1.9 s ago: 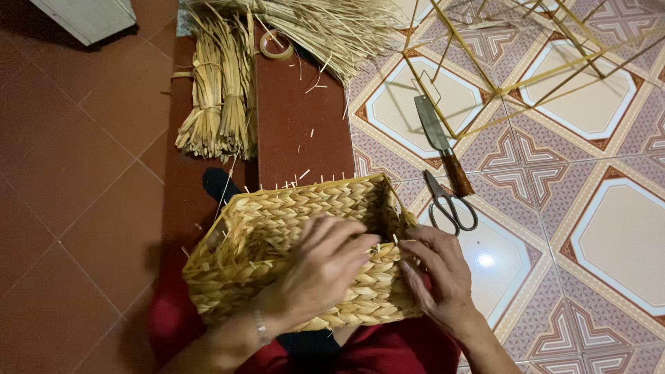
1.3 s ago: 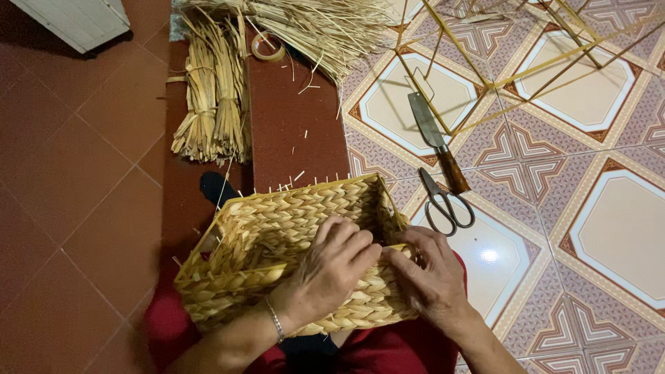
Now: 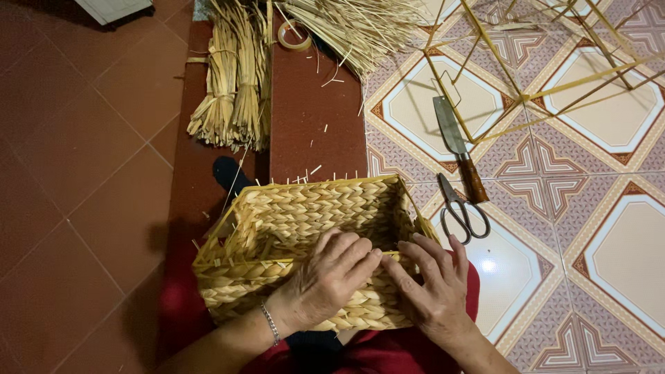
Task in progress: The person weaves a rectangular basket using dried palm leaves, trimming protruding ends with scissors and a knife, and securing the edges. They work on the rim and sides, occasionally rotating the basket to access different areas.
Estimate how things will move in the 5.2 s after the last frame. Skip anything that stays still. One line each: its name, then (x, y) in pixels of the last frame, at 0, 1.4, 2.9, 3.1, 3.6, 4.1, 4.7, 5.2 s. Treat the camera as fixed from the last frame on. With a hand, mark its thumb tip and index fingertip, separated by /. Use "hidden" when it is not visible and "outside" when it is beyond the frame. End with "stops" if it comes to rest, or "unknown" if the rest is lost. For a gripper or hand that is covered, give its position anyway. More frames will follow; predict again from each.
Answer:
rectangular woven basket: (315, 257) (315, 259) (320, 256) (321, 255) (320, 254) (319, 254) (319, 247) (322, 243)
left hand: (364, 274)/(374, 250) (360, 274)/(373, 251) (326, 250)/(323, 243) (332, 260)/(335, 247) (327, 274)/(333, 248) (325, 281)/(333, 252) (325, 262)/(331, 236) (306, 244)/(308, 218)
right hand: (395, 278)/(386, 255) (397, 265)/(399, 251) (359, 274)/(353, 250) (357, 273)/(355, 249) (353, 279)/(345, 255) (350, 284)/(344, 263) (356, 265)/(341, 247) (367, 250)/(348, 228)

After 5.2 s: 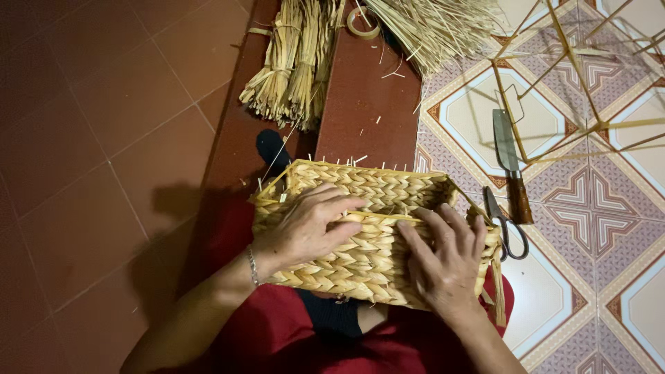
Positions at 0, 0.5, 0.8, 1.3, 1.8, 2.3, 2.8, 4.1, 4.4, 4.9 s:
rectangular woven basket: (372, 231) (377, 228) (373, 227) (368, 219) (377, 215) (373, 213) stops
black metal scissors: (500, 221) (500, 221) (500, 221) (499, 222) (508, 235) (457, 271) (419, 255) (403, 243) (411, 248) (390, 277)
left hand: (359, 228)/(363, 203) (367, 220)/(364, 202) (360, 210)/(359, 201) (353, 193)/(348, 182) (359, 193)/(365, 172) (364, 205)/(369, 190) (362, 206)/(368, 193) (365, 205)/(370, 190) (347, 225)/(367, 176) (330, 232)/(344, 217)
right hand: (414, 247)/(402, 221) (385, 264)/(388, 234) (422, 276)/(430, 258) (494, 237)/(508, 234) (498, 244)/(520, 241) (462, 302)/(471, 268) (421, 282)/(423, 244) (409, 273)/(407, 230) (411, 268)/(419, 236) (398, 302)/(396, 269)

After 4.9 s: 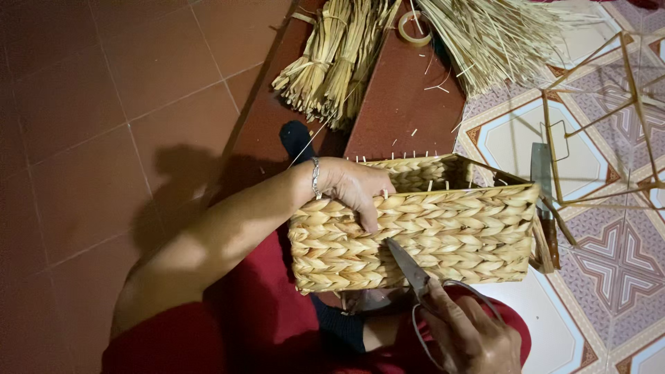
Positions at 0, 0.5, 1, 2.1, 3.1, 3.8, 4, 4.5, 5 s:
black metal scissors: (426, 288) (419, 287) (405, 281) (403, 278) (403, 281) (391, 263) (392, 256) stops
left hand: (369, 232)/(382, 221) (372, 235)/(383, 225) (369, 236)/(384, 224) (371, 233)/(387, 221) (340, 215)/(364, 191) (347, 212)/(365, 189) (349, 203)/(364, 169) (343, 213)/(344, 210) (339, 203)/(351, 203)
right hand: (429, 315)/(434, 281) (422, 313)/(428, 283) (438, 312)/(413, 273) (437, 306)/(410, 269) (408, 306)/(414, 269) (388, 298)/(410, 254) (393, 282)/(409, 244) (394, 287)/(412, 242) (391, 287)/(411, 241)

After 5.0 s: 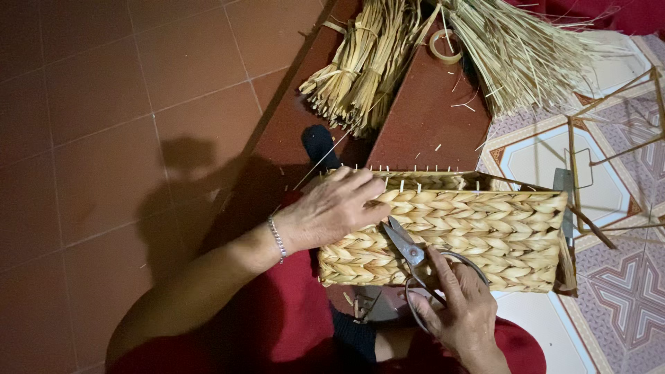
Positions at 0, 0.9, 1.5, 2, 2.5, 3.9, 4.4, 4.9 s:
black metal scissors: (419, 259) (392, 241) (423, 260) (487, 242) (617, 315) (550, 313) stops
left hand: (368, 206)/(379, 207) (363, 202)/(360, 200) (350, 172)/(354, 170) (356, 183)/(354, 176) (355, 178)/(353, 179) (387, 185)/(416, 173) (396, 195)/(411, 176) (390, 206)/(402, 190)
right hand: (411, 293)/(435, 248) (389, 265)/(401, 227) (416, 277)/(437, 241) (478, 260)/(494, 234) (609, 318)/(597, 309) (476, 254)/(479, 229) (424, 224)/(419, 191) (413, 225)/(415, 193)

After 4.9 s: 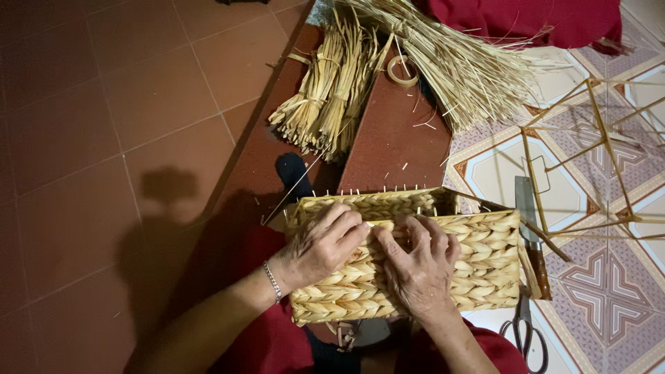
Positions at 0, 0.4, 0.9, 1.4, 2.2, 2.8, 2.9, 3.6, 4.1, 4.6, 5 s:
left hand: (355, 241)/(366, 224) (346, 254)/(364, 231) (351, 252)/(362, 227) (340, 231)/(331, 213) (315, 247)/(323, 231) (330, 259)/(328, 230) (334, 259)/(327, 229) (323, 257)/(314, 230) (338, 234)/(329, 216) (346, 210)/(341, 215) (350, 228)/(347, 224)
right hand: (381, 255)/(378, 226) (381, 255)/(378, 227) (389, 254)/(390, 225) (380, 254)/(381, 229) (367, 257)/(363, 232) (368, 257)/(362, 228) (367, 257)/(361, 228) (355, 253)/(348, 227) (400, 280)/(405, 252) (407, 281)/(421, 255) (405, 282)/(420, 256)

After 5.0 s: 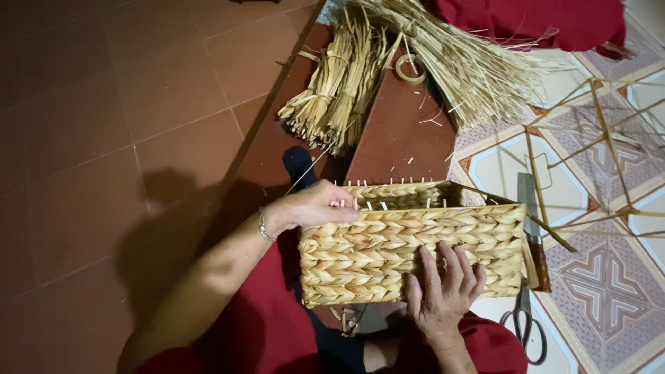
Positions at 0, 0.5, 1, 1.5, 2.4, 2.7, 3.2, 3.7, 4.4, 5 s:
rectangular woven basket: (412, 243) (403, 246) (397, 244) (409, 244) (408, 243) (401, 243) (395, 240) (396, 241) stops
black metal scissors: (523, 318) (523, 318) (522, 318) (521, 316) (556, 326) (425, 273) (399, 251) (397, 248) (400, 248) (410, 252)
left hand: (357, 220)/(353, 217) (351, 211)/(346, 214) (346, 196)/(340, 206) (346, 197)/(344, 194) (323, 215)/(317, 219) (325, 222)/(319, 223) (326, 225)/(321, 227) stops
right hand: (410, 273)/(425, 248) (477, 293)/(497, 277) (516, 338)/(526, 338) (510, 329)/(528, 333) (542, 332)/(563, 311) (427, 298)/(434, 247) (392, 267)/(403, 229) (396, 265)/(399, 228) (398, 268)/(404, 220) (413, 261)/(412, 224)

